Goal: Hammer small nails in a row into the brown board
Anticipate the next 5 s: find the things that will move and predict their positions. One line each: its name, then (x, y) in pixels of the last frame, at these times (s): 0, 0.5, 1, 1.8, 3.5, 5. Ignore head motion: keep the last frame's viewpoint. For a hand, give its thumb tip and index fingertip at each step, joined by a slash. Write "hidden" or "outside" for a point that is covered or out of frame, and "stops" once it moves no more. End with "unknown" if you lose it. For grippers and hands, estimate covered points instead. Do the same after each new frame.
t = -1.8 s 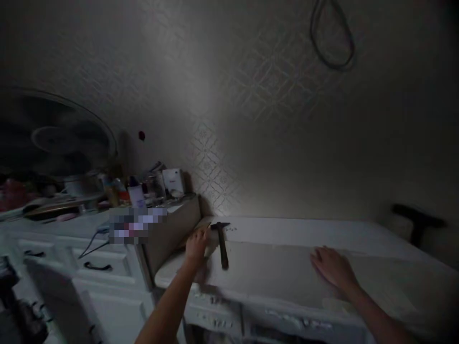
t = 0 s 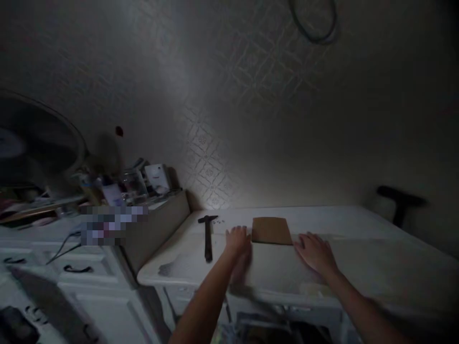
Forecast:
dark hammer: (208, 236) (207, 229) (205, 228) (290, 214) (306, 224) (306, 224)
left hand: (248, 236)/(245, 231) (207, 238)/(207, 234) (204, 233)/(201, 224) (288, 223)/(283, 215) (295, 229)/(290, 225) (251, 219)/(252, 219)
right hand: (297, 243)/(300, 242) (297, 243)/(300, 241) (296, 243)/(299, 240) (330, 244)/(330, 238) (335, 247)/(333, 241) (285, 221)/(287, 216)

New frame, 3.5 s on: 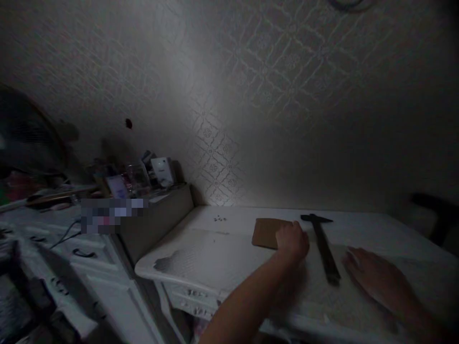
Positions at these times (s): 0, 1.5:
left hand: (302, 235)/(297, 230) (254, 219)/(255, 219)
right hand: (349, 260)/(347, 252) (292, 225)/(294, 219)

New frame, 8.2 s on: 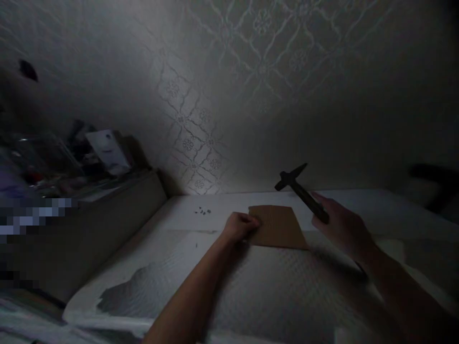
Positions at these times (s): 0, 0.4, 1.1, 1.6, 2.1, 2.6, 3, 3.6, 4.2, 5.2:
dark hammer: (310, 201) (298, 206) (287, 222) (288, 220) (286, 224) (286, 224) (288, 221) (288, 221) (290, 220) (289, 225)
left hand: (261, 224)/(259, 227) (258, 230)/(258, 227) (256, 230)/(252, 220) (257, 231)/(254, 220) (257, 231)/(254, 220) (257, 231)/(254, 220) (258, 232)/(254, 219) (258, 245)/(256, 223) (257, 246)/(258, 225) (259, 246)/(256, 222)
right hand: (316, 214)/(311, 195) (308, 220)/(295, 203) (295, 235)/(278, 215) (294, 232)/(279, 211) (295, 235)/(279, 215) (295, 235)/(279, 215) (295, 234)/(280, 213) (294, 234)/(280, 214) (296, 233)/(281, 212) (296, 235)/(281, 217)

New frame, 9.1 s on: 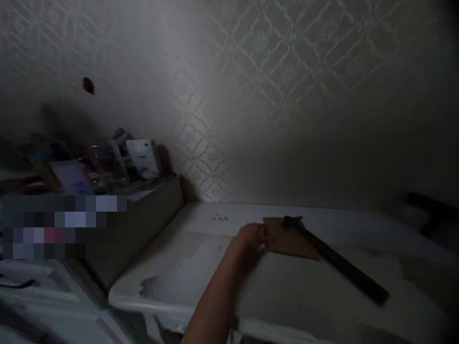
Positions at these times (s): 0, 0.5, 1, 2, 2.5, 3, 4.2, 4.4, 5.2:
small metal nail: hidden hidden hidden hidden (268, 221) (280, 231) stops
left hand: (271, 242)/(267, 230) (232, 221)/(234, 216) (213, 222)/(214, 222) (222, 212)/(222, 213) (267, 222)/(268, 223) (280, 233)/(279, 233) (279, 236)/(279, 233) stops

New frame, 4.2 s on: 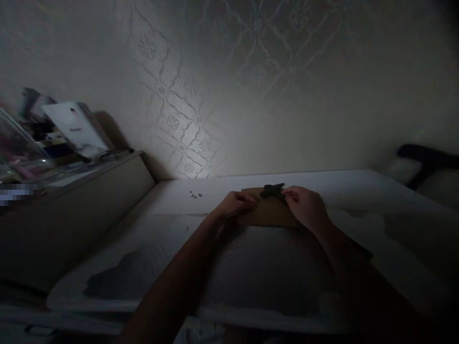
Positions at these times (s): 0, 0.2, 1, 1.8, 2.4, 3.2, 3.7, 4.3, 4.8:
left hand: (255, 208)/(256, 204) (255, 208)/(256, 205) (255, 208)/(256, 206) (253, 208)/(256, 206) (255, 208)/(255, 206) (251, 227)/(245, 199) (254, 219)/(244, 196) unknown
right hand: (289, 196)/(282, 194) (289, 196)/(282, 194) (288, 196)/(281, 195) (291, 198)/(286, 195) (287, 205)/(289, 202) (286, 198)/(284, 192) (278, 200)/(269, 189) stops

